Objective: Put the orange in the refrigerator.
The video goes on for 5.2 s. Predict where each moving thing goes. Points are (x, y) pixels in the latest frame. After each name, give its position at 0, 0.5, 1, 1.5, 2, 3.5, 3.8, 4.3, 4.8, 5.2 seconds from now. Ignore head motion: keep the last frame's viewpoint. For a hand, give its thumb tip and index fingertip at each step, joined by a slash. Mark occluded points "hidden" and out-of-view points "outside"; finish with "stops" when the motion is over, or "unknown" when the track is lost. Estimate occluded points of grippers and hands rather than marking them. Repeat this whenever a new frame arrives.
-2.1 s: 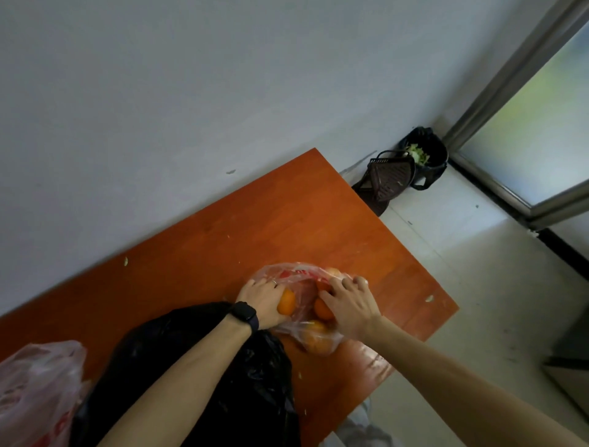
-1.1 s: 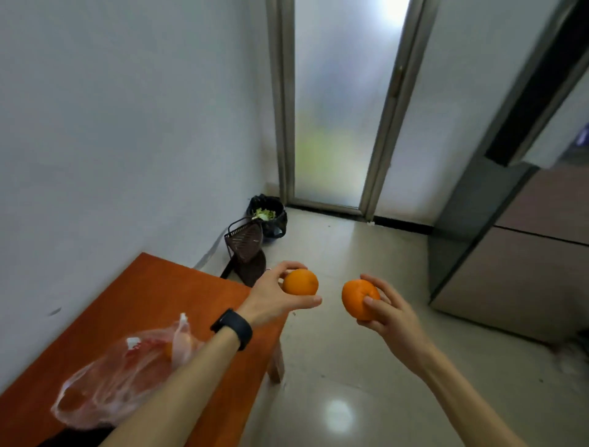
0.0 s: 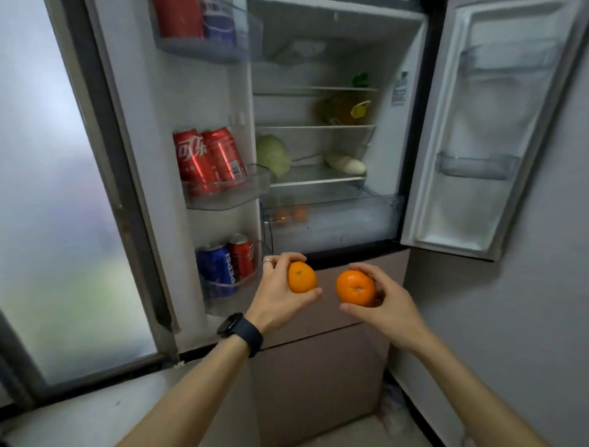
small orange: (301, 277) (310, 178) (291, 204) (287, 219) stops
deep-colored orange: (355, 288) (345, 173) (315, 199) (307, 216) stops
left hand: (322, 289)/(306, 256) (326, 183)/(308, 171) (297, 210)/(290, 199) (290, 224)/(287, 212) (295, 207)/(288, 199) unknown
right hand: (340, 307)/(349, 265) (336, 183)/(344, 164) (317, 205)/(308, 195) (312, 221)/(300, 211) (312, 202)/(304, 199) unknown

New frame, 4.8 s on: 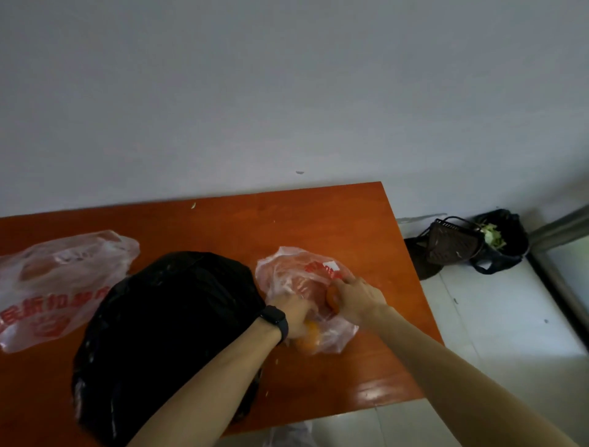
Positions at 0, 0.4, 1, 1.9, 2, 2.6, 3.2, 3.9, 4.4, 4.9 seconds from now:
yellowish orange: (307, 335) (309, 336) (312, 300) (456, 399) outside hidden hidden hidden hidden hidden
orange with dark spots: (335, 296) (341, 300) (349, 290) (542, 442) outside hidden hidden hidden hidden hidden
small clear plastic bag: (306, 297) (316, 308) (321, 294) (334, 331) (334, 331) hidden hidden hidden hidden hidden
left hand: (308, 324)/(312, 313) (309, 333)/(322, 302) (319, 319)/(320, 279) (480, 446)/(446, 367) outside/(547, 446) unknown
right hand: (334, 297)/(332, 286) (339, 313)/(343, 285) (338, 305)/(350, 277) outside outside unknown

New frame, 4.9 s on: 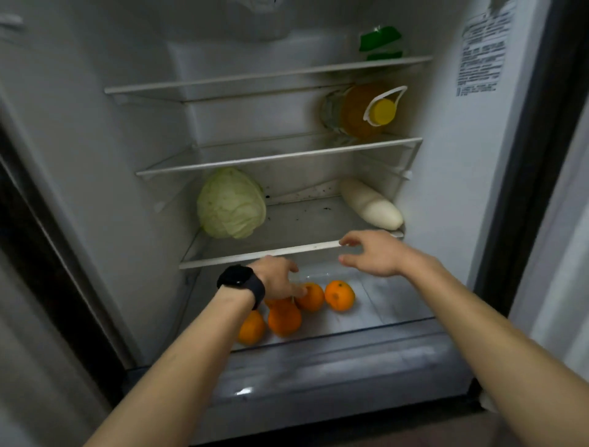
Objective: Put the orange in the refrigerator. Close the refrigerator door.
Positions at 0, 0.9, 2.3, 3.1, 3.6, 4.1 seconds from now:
clear refrigerator drawer: (318, 380) (318, 377) (292, 288) (245, 327) stops
right refrigerator door: (563, 267) (563, 267) (563, 267) (563, 267) (562, 131) (556, 132)
left hand: (307, 287)/(295, 264) (262, 364)/(255, 334) (270, 280)/(259, 250) outside outside outside
right hand: (337, 258)/(339, 243) (344, 349)/(356, 321) (334, 271)/(334, 248) outside outside outside

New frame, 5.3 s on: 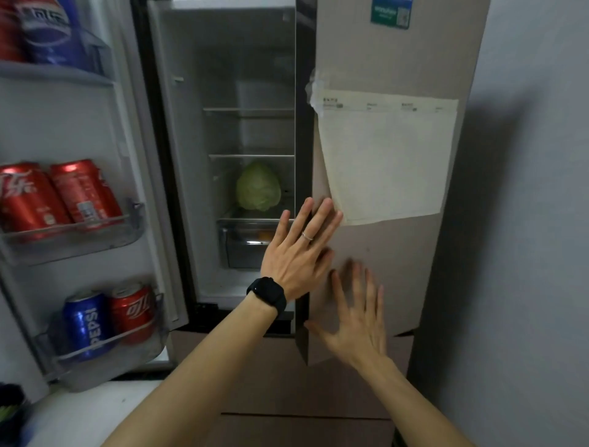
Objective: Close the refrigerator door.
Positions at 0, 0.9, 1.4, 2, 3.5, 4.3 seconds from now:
left refrigerator door: (78, 198) (78, 198) (78, 198) (100, 195) (199, 183) (200, 170)
left hand: (326, 250)/(332, 212) (296, 251)/(302, 212) (144, 340)/(144, 292) outside (236, 272)/(217, 220) (286, 236)/(268, 196)
right hand: (308, 321)/(339, 271) (326, 305)/(327, 262) (213, 327)/(216, 287) outside (204, 335)/(271, 283) (257, 308)/(302, 254)

